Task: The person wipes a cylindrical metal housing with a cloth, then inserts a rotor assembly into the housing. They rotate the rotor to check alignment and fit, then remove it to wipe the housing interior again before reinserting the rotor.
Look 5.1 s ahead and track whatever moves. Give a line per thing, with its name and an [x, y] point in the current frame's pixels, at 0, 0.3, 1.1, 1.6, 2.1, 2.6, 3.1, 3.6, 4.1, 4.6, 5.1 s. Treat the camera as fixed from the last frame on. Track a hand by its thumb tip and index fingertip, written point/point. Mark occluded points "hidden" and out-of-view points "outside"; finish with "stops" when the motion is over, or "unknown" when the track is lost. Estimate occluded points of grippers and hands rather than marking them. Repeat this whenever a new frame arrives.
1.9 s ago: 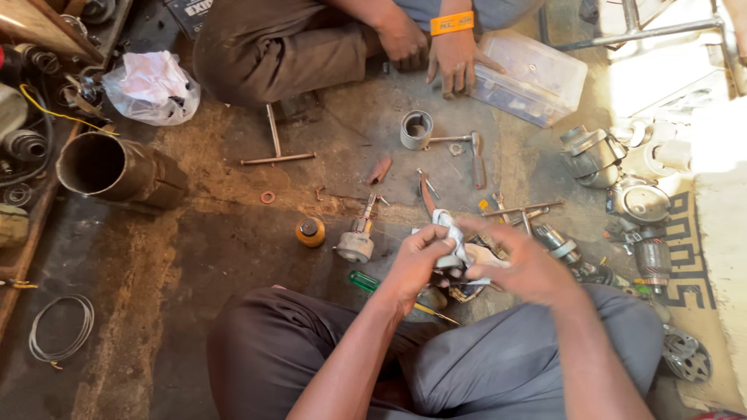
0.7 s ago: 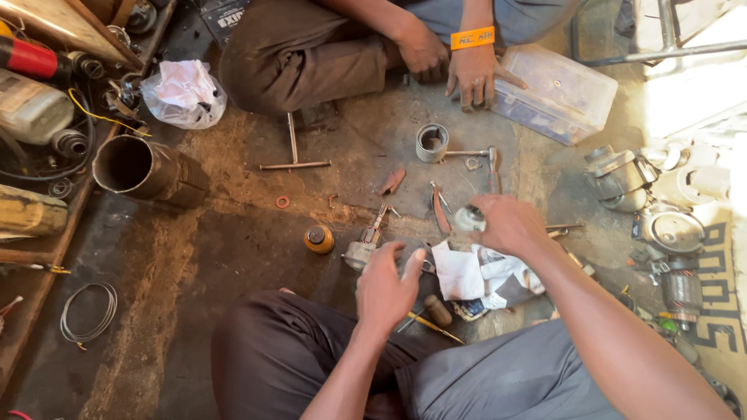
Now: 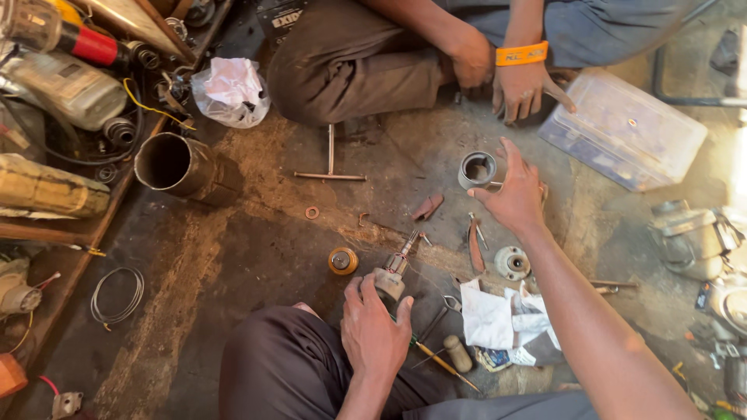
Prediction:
cylindrical metal housing: [477, 170] [477, 170] [504, 249] [517, 226] [514, 218] [586, 203] [518, 262] [466, 264] [459, 266] [486, 284] [490, 289]
stained white cloth: [509, 318] [509, 318] [509, 318] [509, 318] [509, 318] [509, 318] [509, 318] [509, 318] [538, 309] [508, 322] [502, 333]
ratchet wrench with socket extension: [542, 194] [542, 194] [472, 271] [479, 258] [487, 244] [494, 231] [478, 226] stops
left hand: [410, 302]/[371, 273] [409, 305]/[372, 271] [468, 297]/[439, 239] [493, 253]/[498, 241] [483, 243]/[487, 234] [482, 221]/[473, 214] [525, 308]/[514, 246] [459, 257]/[466, 265] [441, 250]/[464, 261] [490, 283]/[495, 297] [489, 290]/[492, 307]
right hand: [472, 195]/[504, 143] [468, 196]/[498, 156] [504, 263]/[546, 222] [524, 231]/[563, 212] [512, 243]/[556, 206] [580, 223]/[651, 204] [517, 276]/[550, 234] [590, 311]/[613, 319] [601, 305]/[594, 305] [494, 350]/[498, 310] [502, 344]/[506, 318]

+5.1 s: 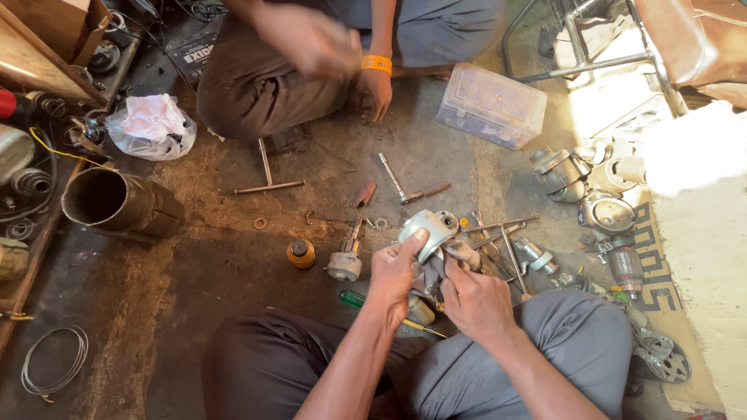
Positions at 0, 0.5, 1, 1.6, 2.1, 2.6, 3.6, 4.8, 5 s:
cylindrical metal housing: [425, 233] [411, 223] [430, 231] [410, 229] [421, 236] [412, 233] [423, 232] [419, 248] [424, 247]
stained white cloth: [441, 264] [450, 255] [450, 248] [456, 256] [452, 231] [455, 253] [467, 283] [447, 257] [433, 293]
left hand: [424, 234]/[430, 249] [399, 228]/[416, 237] [429, 232]/[435, 242] [406, 223]/[420, 235] [424, 230]/[426, 244] [411, 224]/[418, 234] [417, 240]/[425, 236] [433, 253]/[421, 225] [434, 264]/[420, 224]
right hand: [445, 279]/[443, 258] [476, 275]/[460, 247] [452, 267]/[449, 261] [470, 278]/[464, 256] [450, 264]/[442, 246] [470, 275]/[462, 251] [498, 261]/[481, 248] [466, 282]/[456, 266] [465, 284]/[451, 280]

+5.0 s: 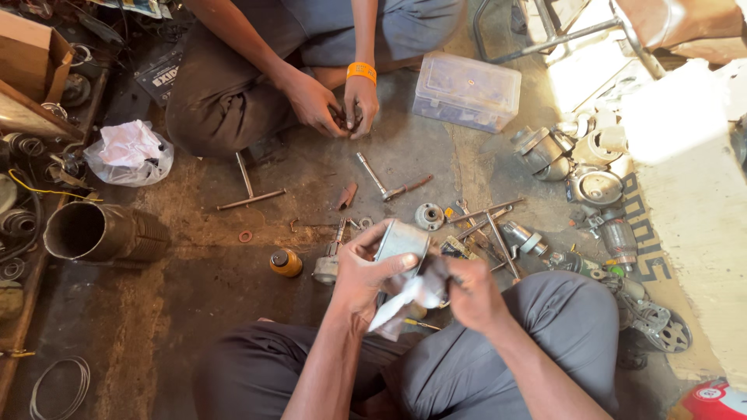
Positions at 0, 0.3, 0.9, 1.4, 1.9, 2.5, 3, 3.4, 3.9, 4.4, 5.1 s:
cylindrical metal housing: [403, 246] [387, 246] [394, 254] [399, 257] [387, 248] [408, 256] [395, 252] [404, 251] [405, 250] [410, 256] [410, 269]
stained white cloth: [418, 291] [429, 265] [413, 282] [434, 250] [427, 257] [439, 238] [442, 241] [441, 251] [424, 287] [460, 242] [455, 247]
left hand: [411, 262]/[399, 224] [389, 257]/[387, 221] [399, 258]/[405, 238] [407, 265]/[407, 234] [381, 255]/[390, 223] [412, 276]/[408, 229] [396, 274]/[396, 222] [407, 273]/[402, 221] [405, 277]/[403, 221] [408, 278]/[410, 227] [405, 302]/[428, 242]
right hand: [451, 278]/[436, 276] [468, 274]/[457, 270] [428, 290]/[421, 280] [420, 290]/[421, 286] [438, 286]/[433, 274] [428, 288]/[424, 273] [450, 284]/[437, 258] [438, 285]/[429, 259] [446, 287]/[435, 276] [459, 276]/[442, 261] [451, 284]/[432, 266]

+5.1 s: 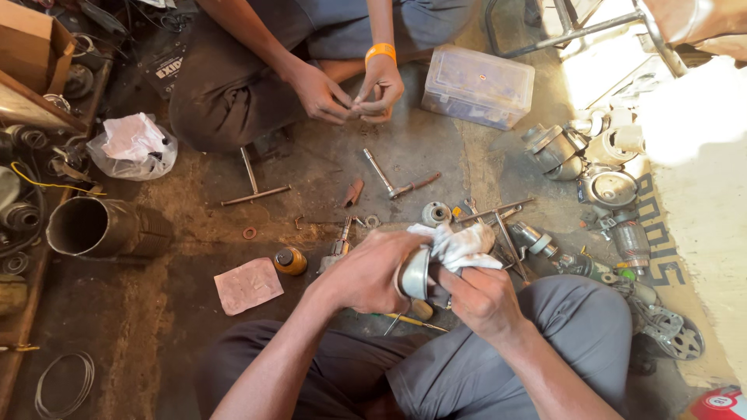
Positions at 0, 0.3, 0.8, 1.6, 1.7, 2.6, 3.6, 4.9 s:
cylindrical metal housing: [414, 272] [418, 260] [414, 249] [409, 268] [409, 266] [409, 262] [408, 256] [393, 239]
stained white cloth: [460, 249] [424, 295] [445, 263] [418, 296] [419, 296] [453, 268] [453, 252] [433, 262]
left hand: [409, 306]/[432, 244] [419, 281]/[439, 222] [409, 249]/[427, 223] [410, 271]/[424, 241] [411, 263]/[422, 236] [408, 256]/[409, 229] [421, 269]/[412, 230] [405, 229]/[404, 231]
right hand: [457, 286]/[437, 268] [459, 293]/[446, 286] [468, 289]/[449, 267] [444, 296]/[428, 287] [440, 305]/[426, 301] [479, 290]/[461, 266] [465, 280]/[459, 272] [451, 286]/[445, 274]

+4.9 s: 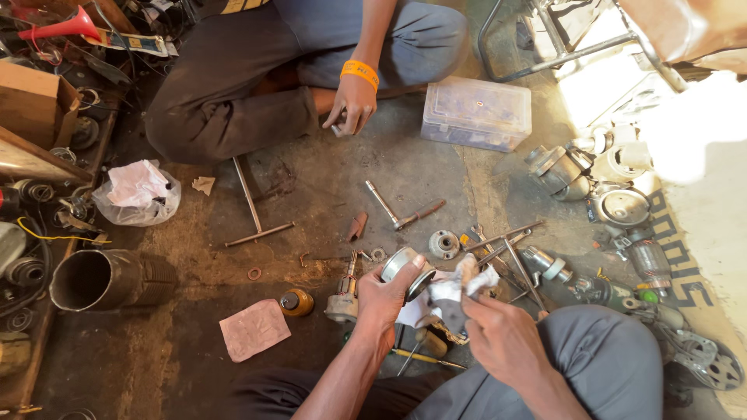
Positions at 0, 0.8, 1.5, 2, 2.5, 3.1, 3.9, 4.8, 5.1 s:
cylindrical metal housing: [407, 273] [416, 278] [405, 282] [409, 310] [420, 311] [403, 290] [423, 318] [405, 279] [354, 263]
stained white cloth: [451, 294] [439, 309] [452, 306] [449, 300] [454, 310] [464, 307] [459, 267] [446, 280] [475, 229]
left hand: [419, 262]/[418, 263] [424, 277]/[420, 259] [401, 276]/[412, 262] [414, 347]/[424, 284] [423, 348]/[430, 283] [415, 319]/[409, 261] [419, 325]/[407, 250] [409, 279]/[381, 256] [357, 263]/[331, 240]
right hand: [472, 319]/[465, 307] [449, 328]/[440, 323] [493, 307]/[491, 312] [467, 331]/[461, 324] [465, 333]/[464, 331] [493, 300]/[477, 302] [481, 289]/[476, 275] [482, 265]/[478, 257] [529, 195]/[531, 198]

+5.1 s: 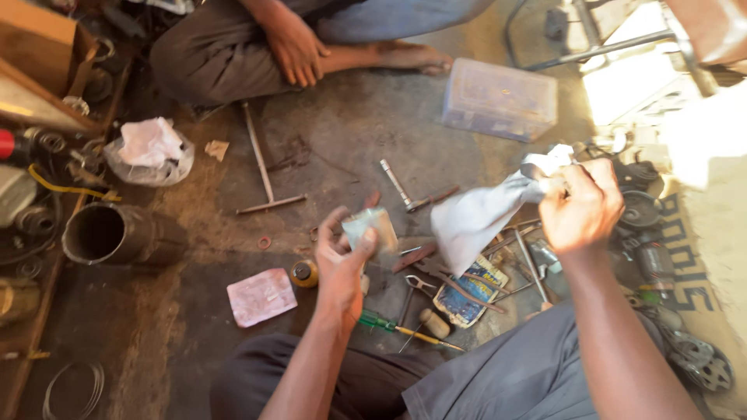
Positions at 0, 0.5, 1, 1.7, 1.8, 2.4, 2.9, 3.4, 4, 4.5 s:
cylindrical metal housing: [369, 232] [405, 239] [435, 252] [438, 278] [433, 280] [406, 268] [467, 221] [475, 214] [500, 197] [512, 198]
stained white cloth: [490, 210] [476, 214] stops
rotor assembly with shaft: [348, 271] [348, 271] [348, 271] [348, 271] [348, 271] [348, 271] [358, 279] [358, 277] [402, 268] [424, 280]
left hand: [373, 232]/[345, 207] [431, 263]/[375, 197] [448, 299]/[381, 231] [434, 313]/[416, 259] [436, 309]/[420, 265] [421, 290]/[383, 272] [386, 281]/[335, 290] [378, 281]/[335, 283] [397, 291]/[388, 263] [396, 289]/[411, 262]
right hand: [558, 178]/[559, 181] [485, 215]/[512, 164] [447, 274]/[437, 198] [466, 304]/[443, 224] [458, 305]/[438, 230] [419, 276]/[412, 253] [477, 225]/[469, 208] [485, 218]/[477, 202] [510, 199]/[500, 187] [523, 199]/[512, 189]

